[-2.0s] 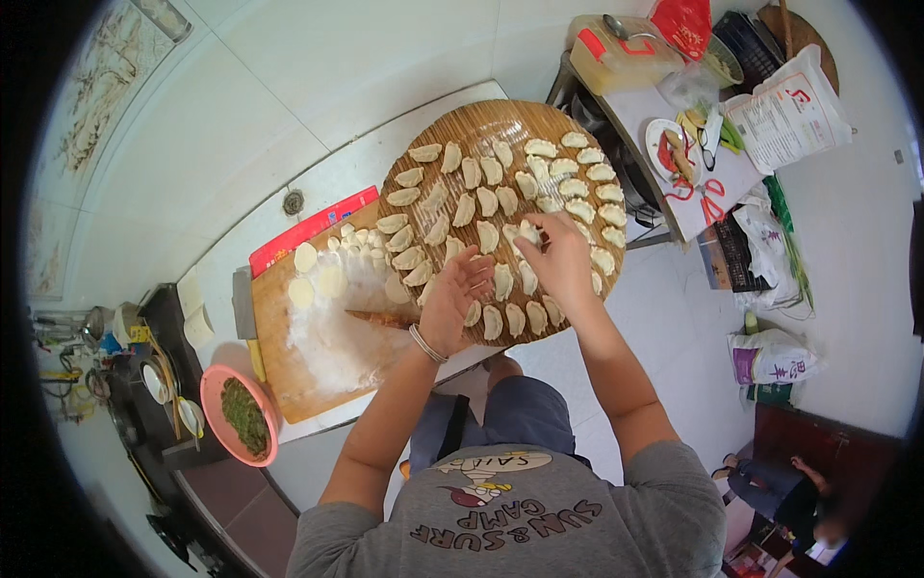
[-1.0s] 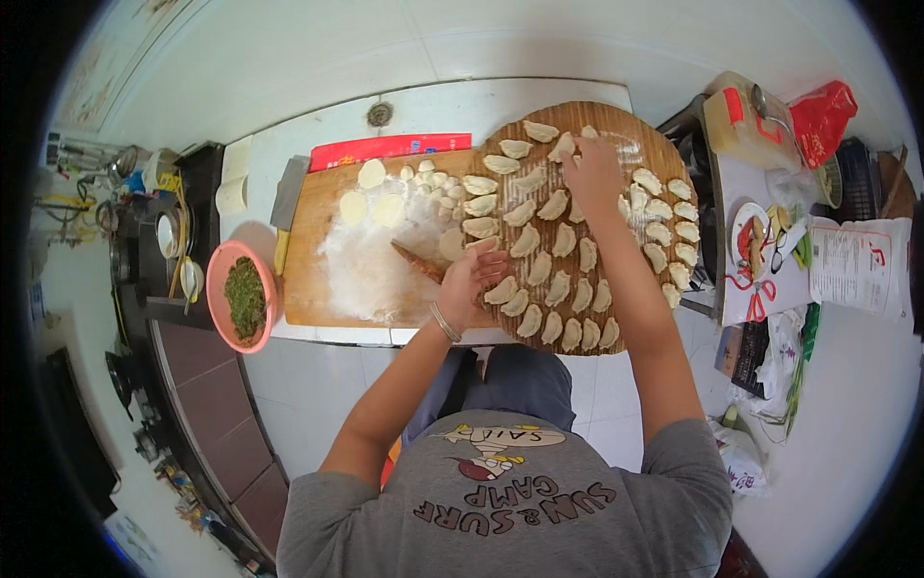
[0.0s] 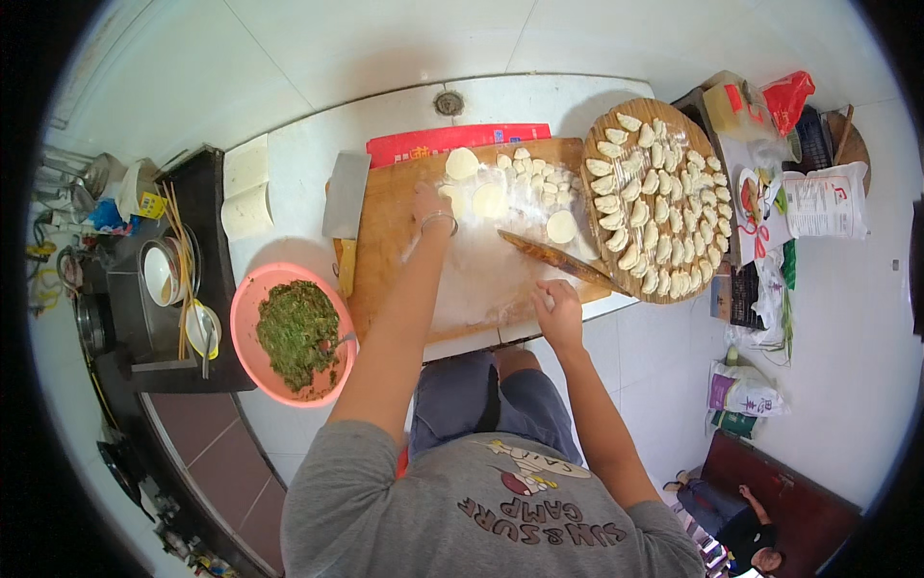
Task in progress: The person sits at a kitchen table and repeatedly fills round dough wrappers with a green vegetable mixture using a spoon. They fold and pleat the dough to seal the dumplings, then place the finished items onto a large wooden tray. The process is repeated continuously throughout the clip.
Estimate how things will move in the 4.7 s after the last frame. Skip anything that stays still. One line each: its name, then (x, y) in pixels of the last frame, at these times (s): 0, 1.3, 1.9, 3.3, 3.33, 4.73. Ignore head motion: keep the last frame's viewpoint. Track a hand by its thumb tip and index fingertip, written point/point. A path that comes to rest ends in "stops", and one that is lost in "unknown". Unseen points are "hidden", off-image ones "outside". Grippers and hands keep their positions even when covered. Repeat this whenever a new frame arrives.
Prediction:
round dough wrapper: (446, 199) (324, 425) (301, 422) (287, 421) (287, 421) (296, 382)
metal spoon: (336, 342) (331, 344) (314, 359) (318, 365) (318, 365) (314, 380)
left hand: (446, 196)/(429, 188) (319, 417)/(321, 403) (297, 417)/(300, 403) (283, 415)/(285, 405) (283, 415)/(285, 405) (269, 371)/(296, 351)
right hand: (537, 296)/(541, 284) (341, 333)/(344, 332) (332, 354)/(330, 350) (332, 356)/(330, 356) (332, 356)/(330, 357) (344, 369)/(330, 368)

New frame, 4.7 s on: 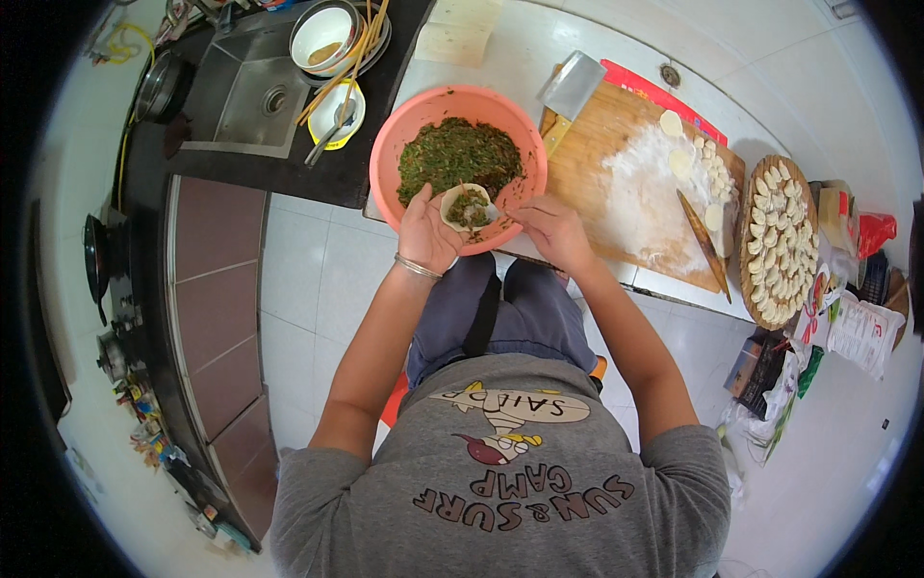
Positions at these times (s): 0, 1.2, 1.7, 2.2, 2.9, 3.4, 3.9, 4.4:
round dough wrapper: (465, 208) (473, 208) (482, 208) (477, 202) (456, 203) (465, 198) (590, 227) (710, 280)
metal spoon: (497, 214) (497, 214) (503, 213) (515, 190) (505, 187) (502, 191) (488, 212) (488, 212)
left hand: (425, 185)/(468, 182) (439, 185)/(476, 183) (445, 184)/(486, 184) (435, 180)/(482, 179) (415, 185)/(456, 177) (425, 180)/(466, 172) (562, 197)/(598, 203) (701, 256)/(710, 257)
right hand: (525, 223)/(514, 213) (524, 226)/(514, 215) (536, 223)/(522, 211) (553, 214)/(546, 204) (529, 207)/(524, 198) (487, 218)/(487, 215) (620, 266)/(626, 255) (714, 311)/(719, 305)

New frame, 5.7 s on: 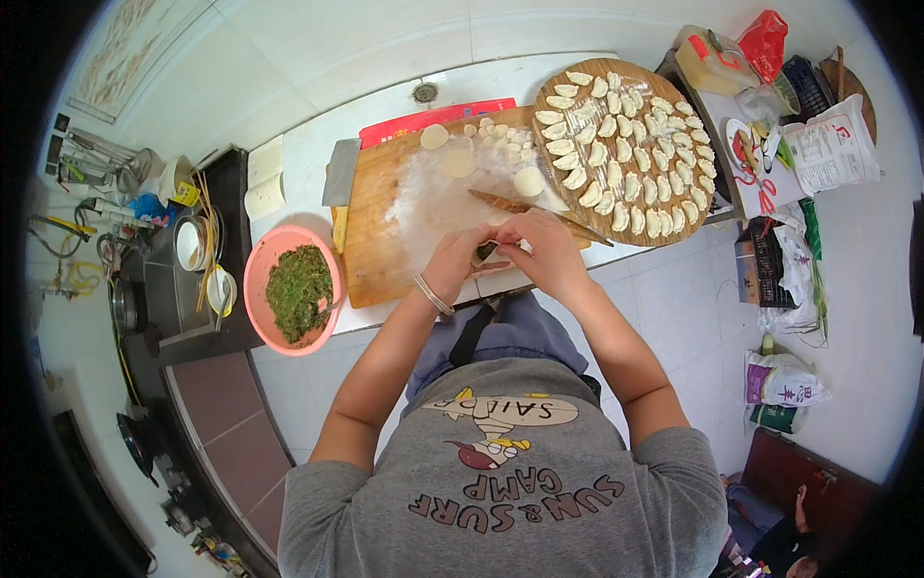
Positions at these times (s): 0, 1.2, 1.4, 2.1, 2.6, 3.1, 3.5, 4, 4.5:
round dough wrapper: (487, 251) (468, 249) stops
left hand: (482, 225)/(508, 232) (438, 227)/(472, 232) (437, 226)/(471, 231) (444, 226)/(480, 230) (445, 230)/(480, 234) stops

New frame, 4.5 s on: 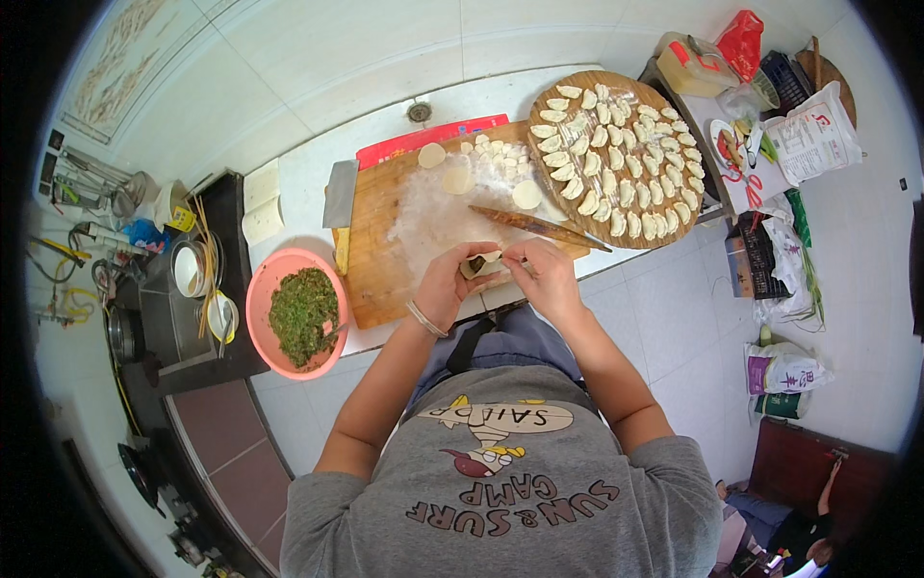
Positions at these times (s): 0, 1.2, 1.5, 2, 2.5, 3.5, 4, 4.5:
left hand: (463, 245)/(492, 246) (468, 246)/(496, 247) (470, 247)/(498, 248) (475, 250)/(501, 250) (483, 244)/(506, 253) (492, 240)/(511, 256) stops
right hand: (508, 263)/(512, 258) (513, 264)/(509, 254) (513, 262)/(513, 254) (514, 271)/(511, 261) (510, 275)/(506, 268) (508, 281)/(508, 275) (508, 274)/(504, 261) (510, 282)/(511, 278)

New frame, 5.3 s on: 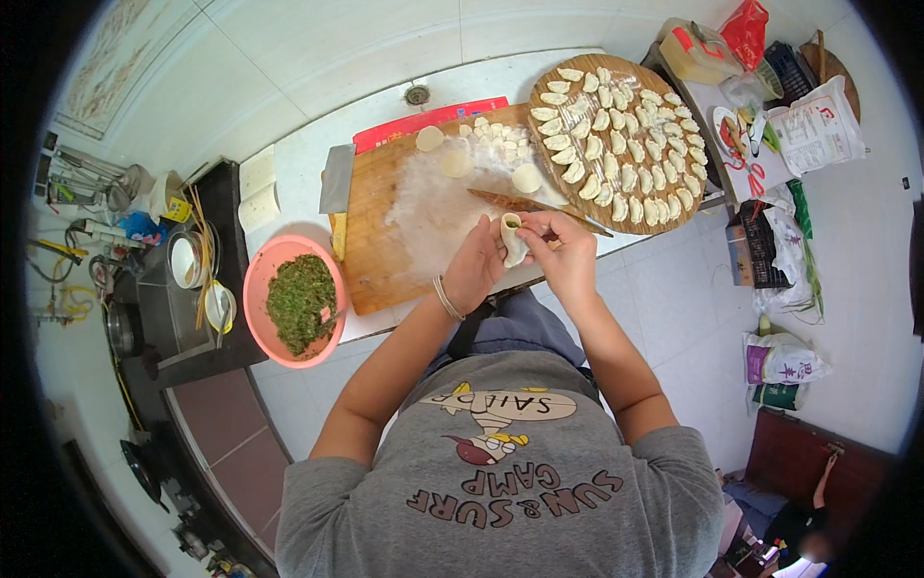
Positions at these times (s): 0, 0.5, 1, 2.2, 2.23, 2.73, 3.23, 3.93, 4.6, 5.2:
round dough wrapper: (513, 240) (510, 241) (511, 244) (512, 249) (512, 249) (514, 251) (513, 242) (498, 218) (519, 226) (504, 226)
left hand: (481, 213)/(529, 218) (480, 213)/(526, 219) (489, 215)/(527, 220) (485, 212)/(530, 233) (485, 211)/(530, 233) (487, 211)/(533, 233) (483, 204)/(530, 220) (453, 191)/(512, 192) (474, 203)/(528, 204) (459, 198)/(515, 204)
right hand: (523, 229)/(524, 225) (521, 237)/(525, 231) (523, 238)/(524, 233) (522, 236)/(519, 223) (522, 236)/(519, 223) (525, 243)/(520, 229) (526, 232)/(517, 214) (533, 244)/(531, 231) (534, 243)/(545, 241) (537, 246)/(535, 237)

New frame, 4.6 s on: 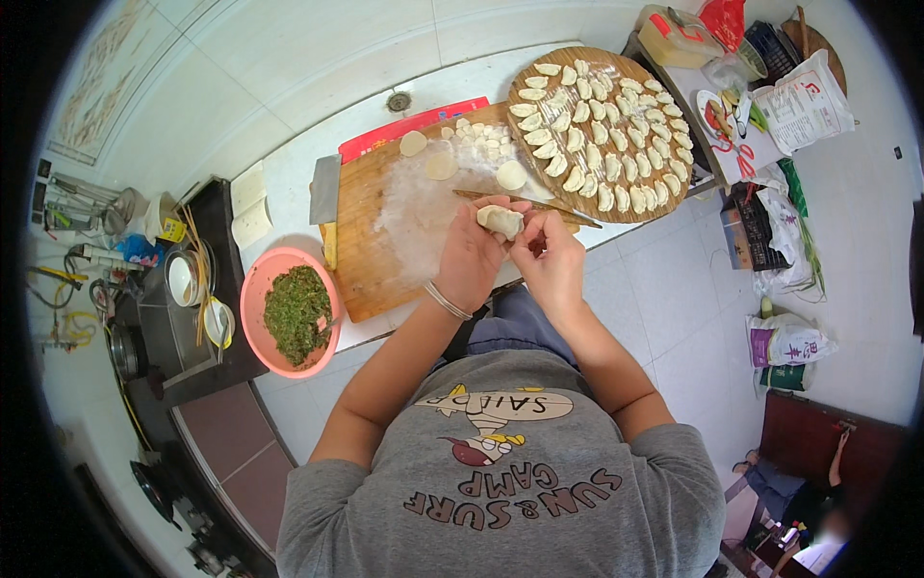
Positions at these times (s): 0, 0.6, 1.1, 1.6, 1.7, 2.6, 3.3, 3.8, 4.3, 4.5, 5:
round dough wrapper: (500, 221) (484, 222) (484, 223) (491, 230) (495, 233) (507, 236) (510, 236) (506, 240) stops
left hand: (453, 202)/(507, 199) (438, 198)/(493, 200) (442, 201)/(495, 203) (452, 203)/(504, 209) (460, 207)/(507, 212) (480, 207)/(519, 213) (488, 203)/(529, 212) (481, 203)/(528, 220) (490, 206)/(524, 219) (485, 202)/(527, 219) (484, 203)/(528, 227)
right hand: (516, 237)/(527, 234) (519, 240)/(515, 230) (525, 237)/(523, 227) (522, 242)/(522, 233) (519, 243)/(522, 234) (526, 245)/(523, 229) (531, 239)/(526, 229) (533, 234)/(523, 226) (528, 234)/(522, 220) (536, 232)/(526, 220) (526, 239)/(515, 224)

